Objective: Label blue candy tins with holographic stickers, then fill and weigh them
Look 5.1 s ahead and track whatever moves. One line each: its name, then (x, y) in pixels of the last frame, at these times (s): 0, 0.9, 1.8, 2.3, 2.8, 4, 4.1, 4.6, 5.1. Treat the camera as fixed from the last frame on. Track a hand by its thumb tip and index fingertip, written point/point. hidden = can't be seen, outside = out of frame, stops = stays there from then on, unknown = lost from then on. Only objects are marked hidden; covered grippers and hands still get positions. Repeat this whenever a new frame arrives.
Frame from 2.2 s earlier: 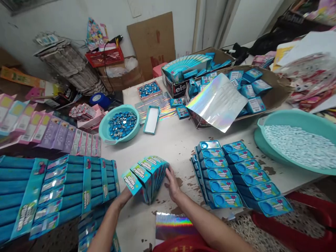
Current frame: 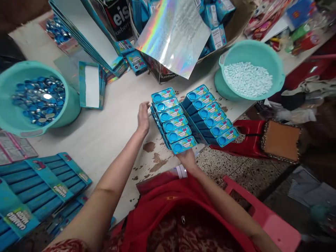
holographic sticker sheet with strips: (162, 180) (164, 175) (174, 193) (174, 193) (174, 193) (163, 179) (166, 181) (165, 189) (165, 189)
left hand: (144, 104)/(151, 105) (168, 167)/(167, 169) (180, 160)/(177, 157) (172, 154)/(170, 147) (168, 150)/(166, 145) (164, 169)/(165, 171) (165, 167)/(167, 168) (170, 158)/(174, 147) (165, 137)/(165, 134)
right hand: (174, 150)/(180, 140) (179, 177)/(180, 178) (186, 154)/(187, 156) (186, 149)/(187, 150) (185, 143)/(192, 134) (176, 177)/(177, 178) (181, 179)/(182, 181) (184, 152)/(186, 153) (183, 131)/(187, 124)

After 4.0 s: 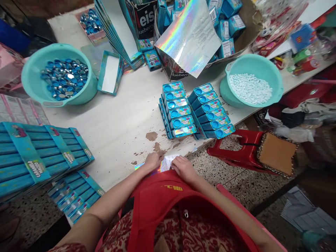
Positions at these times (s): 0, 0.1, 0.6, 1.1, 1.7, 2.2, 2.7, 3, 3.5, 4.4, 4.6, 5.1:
left hand: (162, 157)/(162, 159) (163, 155)/(165, 156) (172, 135)/(176, 130) (169, 123)/(169, 121) (158, 160)/(158, 161) (157, 158)/(159, 160) (169, 150)/(171, 156) (168, 114)/(169, 111) (178, 126)/(168, 112) (153, 159)/(156, 161) (157, 154)/(161, 150) (165, 111)/(166, 106)
right hand: (172, 164)/(173, 166) (176, 165)/(177, 167) (185, 132)/(186, 134) (186, 119)/(190, 113) (173, 154)/(169, 150) (166, 165)/(167, 166) (179, 146)/(179, 149) (181, 110)/(182, 111) (186, 106)/(188, 105) (162, 165)/(163, 165) (165, 163)/(167, 165) (179, 106)/(180, 107)

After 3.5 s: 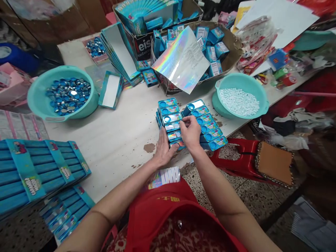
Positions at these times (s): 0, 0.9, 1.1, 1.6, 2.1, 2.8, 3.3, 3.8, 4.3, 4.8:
holographic sticker sheet with strips: (160, 178) (155, 181) stops
left hand: (174, 140)/(165, 126) (152, 172)/(154, 174) (155, 167)/(159, 163) (162, 126)/(163, 122) (161, 127)/(159, 117) (147, 174)/(149, 175) (147, 172)/(149, 175) (160, 149)/(161, 153) (161, 113)/(159, 111) (154, 146)/(155, 144)
right hand: (181, 121)/(183, 120) (161, 178)/(161, 179) (163, 177)/(165, 179) (174, 122)/(175, 122) (175, 115)/(178, 113) (156, 176)/(152, 172) (157, 177)/(156, 179) (168, 144)/(168, 146) (172, 108)/(173, 106) (178, 116)/(175, 111)

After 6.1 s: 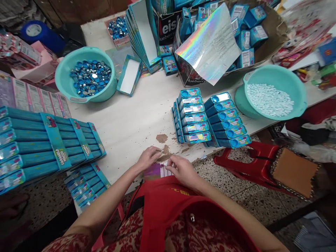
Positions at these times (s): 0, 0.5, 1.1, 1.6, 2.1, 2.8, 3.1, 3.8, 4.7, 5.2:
tray of blue candy tins: (194, 115) (194, 115) (194, 115) (195, 115) (143, 123) stops
left hand: (160, 155)/(163, 154) (182, 108)/(180, 109) (177, 95)/(175, 94) unknown
right hand: (167, 166)/(168, 167) (189, 104)/(191, 105) (193, 89)/(196, 81) (200, 103)/(191, 105) unknown

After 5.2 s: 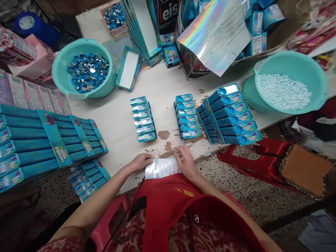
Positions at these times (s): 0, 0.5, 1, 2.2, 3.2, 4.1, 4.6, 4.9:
left hand: (153, 159)/(152, 161) (152, 160)/(152, 162) (151, 155)/(152, 157) (152, 161)/(153, 163) (181, 128)/(180, 124) (150, 163)/(148, 166) (150, 159)/(148, 163) (150, 157)/(152, 157)
right hand: (176, 152)/(174, 148) (157, 167)/(155, 165) (161, 159)/(160, 157) (156, 162)/(156, 162) (192, 124)/(192, 126) (161, 159)/(158, 157) (153, 167)/(152, 166) (155, 163)/(156, 164)

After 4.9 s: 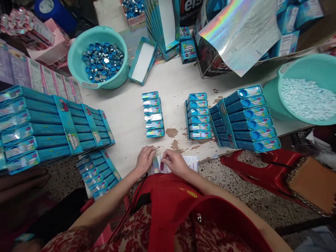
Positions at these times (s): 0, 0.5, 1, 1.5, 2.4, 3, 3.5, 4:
left hand: (156, 153)/(158, 153) (188, 130)/(188, 132) (190, 119)/(189, 116) (168, 143)/(171, 141) (152, 155)/(151, 154) (186, 127)/(185, 126) (189, 110)/(188, 107) unknown
right hand: (161, 159)/(163, 160) (196, 128)/(197, 129) (201, 116)/(205, 114) (199, 128)/(199, 123) (156, 160)/(155, 161) (194, 124)/(194, 125) (200, 108)/(204, 107) (208, 115)/(210, 109)

